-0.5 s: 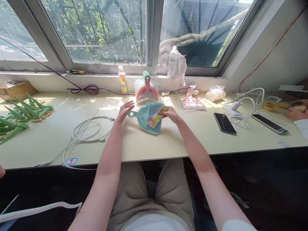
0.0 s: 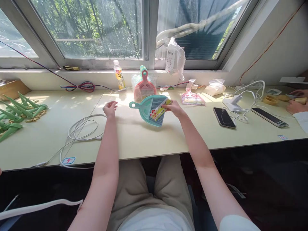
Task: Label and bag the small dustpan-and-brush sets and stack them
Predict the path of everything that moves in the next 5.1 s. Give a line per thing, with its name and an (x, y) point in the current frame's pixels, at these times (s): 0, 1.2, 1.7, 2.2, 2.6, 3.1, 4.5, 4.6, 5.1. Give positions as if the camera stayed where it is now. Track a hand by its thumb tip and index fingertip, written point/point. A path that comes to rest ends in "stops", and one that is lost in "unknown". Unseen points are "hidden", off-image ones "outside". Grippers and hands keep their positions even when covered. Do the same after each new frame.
teal dustpan: (151, 109) (151, 108) (154, 110) (148, 113) (148, 118) (159, 124) (158, 124) (156, 122) (154, 112)
teal hand brush: (152, 108) (150, 106) (152, 107) (179, 112) (182, 116) (162, 121) (158, 123) (155, 121) (154, 111)
colorful label card: (161, 110) (181, 110) (186, 111) stops
left hand: (116, 101)/(114, 101) (144, 101)/(145, 102) (148, 104)/(149, 102) (138, 106)/(139, 108) (139, 109)/(137, 113) (149, 110)/(145, 119) (146, 116)/(150, 114) (146, 111)/(147, 105) (152, 111)/(150, 106)
right hand: (159, 106)/(162, 103) (176, 98)/(178, 95) (150, 106)/(153, 105) (175, 104)/(176, 104) (179, 111)/(179, 108) (162, 112)/(162, 112) (152, 117)/(154, 116) (151, 114)/(154, 114) (166, 103)/(166, 102)

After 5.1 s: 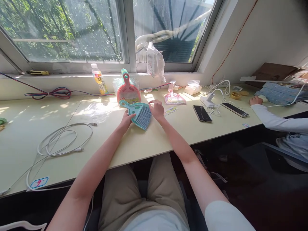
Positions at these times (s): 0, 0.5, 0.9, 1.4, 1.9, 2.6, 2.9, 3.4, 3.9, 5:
teal dustpan: (140, 115) (130, 111) (128, 111) (130, 106) (129, 106) (135, 107) (136, 108) (135, 111) (134, 111) (133, 105)
teal hand brush: (139, 114) (129, 109) (126, 111) (128, 105) (128, 106) (134, 106) (135, 107) (134, 110) (133, 111) (131, 104)
colorful label card: (170, 112) (153, 109) (149, 108) (136, 103) (135, 107) (141, 108) (141, 108) (140, 110) (139, 111) (137, 106)
clear plastic bag: (95, 112) (95, 112) (95, 112) (95, 112) (95, 112) (95, 112) (95, 112) (96, 112) (96, 113) (120, 101)
left hand: (137, 114)/(134, 110) (127, 112)/(124, 109) (125, 113)/(122, 109) (128, 108)/(124, 105) (134, 112)/(125, 105) (112, 113)/(111, 107) (105, 113)/(110, 113) (111, 116)/(110, 114) (108, 116)/(105, 109) (125, 109)/(124, 101)
right hand: (150, 105)/(150, 104) (143, 117)/(147, 111) (146, 112)/(142, 114) (133, 114)/(129, 110) (138, 111)/(135, 101) (141, 110)/(143, 108) (142, 110)/(143, 108) (142, 111)/(142, 109) (141, 112)/(142, 109) (138, 106)/(140, 106)

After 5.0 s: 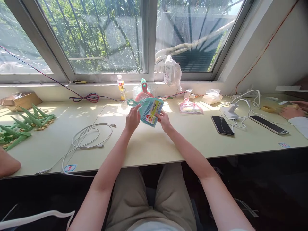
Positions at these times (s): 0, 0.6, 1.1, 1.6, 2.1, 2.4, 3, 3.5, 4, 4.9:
teal dustpan: (149, 110) (151, 108) (153, 108) (151, 110) (151, 110) (150, 111) (150, 112) (144, 115) (142, 117) (144, 114)
teal hand brush: (147, 109) (150, 106) (151, 106) (150, 108) (149, 109) (149, 110) (148, 111) (142, 114) (141, 116) (143, 112)
colorful label card: (153, 112) (156, 110) (156, 111) (155, 112) (154, 113) (153, 113) (153, 115) (150, 118) (149, 119) (150, 116)
clear plastic bag: (138, 107) (143, 105) (143, 105) (143, 105) (143, 105) (143, 107) (143, 108) (137, 114) (136, 117) (138, 113)
left hand: (142, 113)/(141, 106) (144, 111)/(143, 104) (143, 110)/(132, 103) (148, 116)/(145, 117) (148, 115)/(145, 115) (147, 114)/(146, 115) (146, 118)/(147, 120) (148, 117)/(149, 112) (146, 118)/(149, 110) (146, 116)/(149, 108)
right hand: (154, 112)/(156, 111) (155, 112)/(157, 111) (157, 112)/(159, 111) (154, 113)/(156, 113) (154, 114)/(156, 112) (153, 114)/(155, 113) (152, 115)/(155, 115) (149, 117)/(150, 115) (147, 118)/(149, 116) (149, 114)/(151, 113)

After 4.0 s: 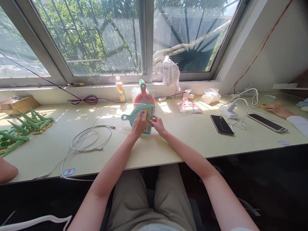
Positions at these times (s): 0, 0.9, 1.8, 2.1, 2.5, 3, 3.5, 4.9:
teal dustpan: (141, 119) (143, 115) (143, 116) (141, 119) (141, 121) (141, 121) (141, 121) (154, 107)
teal hand brush: (140, 117) (142, 113) (142, 115) (139, 119) (140, 120) (140, 120) (140, 120) (153, 106)
colorful label card: (148, 120) (150, 117) (151, 117) (148, 121) (147, 122) (148, 121) (147, 122) (157, 110)
clear plastic bag: (135, 119) (137, 114) (137, 117) (134, 121) (134, 122) (135, 123) (135, 123) (153, 107)
left hand: (145, 119)/(148, 111) (145, 117)/(148, 109) (148, 119)/(151, 114) (145, 119)/(146, 110) (143, 118)/(145, 110) (142, 118)/(144, 111) (144, 118)/(145, 111) (156, 117)/(158, 114)
right hand: (146, 119)/(148, 117) (148, 116)/(150, 114) (150, 116)/(151, 114) (147, 120)/(147, 116) (146, 121)/(147, 117) (146, 120)/(147, 117) (146, 121)/(147, 118) (159, 111)/(159, 111)

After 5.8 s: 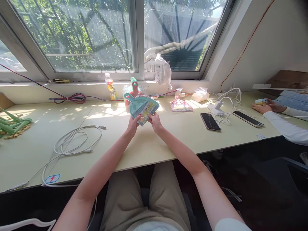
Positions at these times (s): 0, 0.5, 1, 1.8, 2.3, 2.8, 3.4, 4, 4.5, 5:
teal dustpan: (142, 108) (140, 107) (140, 112) (146, 109) (145, 108) (150, 115) (183, 107) (178, 104) stops
teal hand brush: (141, 107) (139, 106) (139, 111) (145, 107) (145, 107) (149, 114) (183, 106) (178, 103) stops
colorful label card: (146, 112) (142, 112) (141, 115) (146, 113) (146, 113) (151, 119) (182, 110) (179, 107) stops
clear plastic bag: (141, 108) (140, 107) (140, 112) (146, 109) (145, 108) (150, 115) (183, 107) (178, 104) stops
pink dustpan-and-brush set: (135, 97) (135, 97) (135, 97) (135, 97) (135, 97) (135, 97) (135, 97) (135, 97) (130, 98) (136, 117)
colorful label card: hidden hidden hidden hidden hidden (136, 105) (136, 105) (136, 105) (133, 106) (142, 127)
clear plastic bag: (134, 94) (134, 94) (134, 94) (134, 94) (134, 94) (134, 94) (134, 94) (134, 94) (129, 96) (134, 115)
left hand: (141, 115)/(140, 113) (134, 112)/(133, 110) unknown
right hand: (147, 113)/(149, 112) (148, 111)/(148, 114) (154, 108)/(153, 109) (158, 111)/(158, 108) (157, 111)/(157, 109) (161, 117)/(162, 112) (192, 110)/(193, 106) (175, 103)/(174, 97) (143, 106)/(145, 107) (148, 112)/(146, 113)

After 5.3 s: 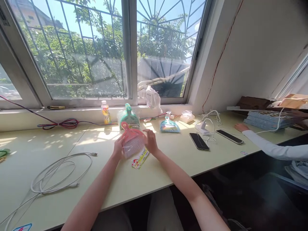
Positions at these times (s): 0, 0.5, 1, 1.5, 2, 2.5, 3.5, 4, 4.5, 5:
pink dustpan-and-brush set: (132, 141) (130, 136) (136, 138) (137, 139) (140, 136) (144, 136) (141, 140) (152, 133) (149, 131) (137, 133)
clear plastic bag: (131, 139) (128, 135) (133, 137) (133, 136) (134, 134) (136, 137) (111, 140) (99, 141) (102, 137) (102, 137)
left hand: (126, 136)/(127, 136) (122, 133)/(125, 133) (119, 136)/(121, 132) (119, 133)/(122, 132) (128, 137)/(129, 137) (137, 141)/(139, 144) (115, 140)/(117, 140) (102, 140)/(104, 140) (122, 133)/(121, 131) (129, 137)/(128, 134)
right hand: (143, 137)/(140, 133) (139, 137)/(142, 137) (143, 137)/(146, 132) (145, 138)/(147, 133) (148, 137)/(148, 133) (150, 136)/(151, 133) (150, 137)/(149, 132) (159, 134)/(160, 128) (156, 132)/(157, 128) (140, 132)/(139, 130)

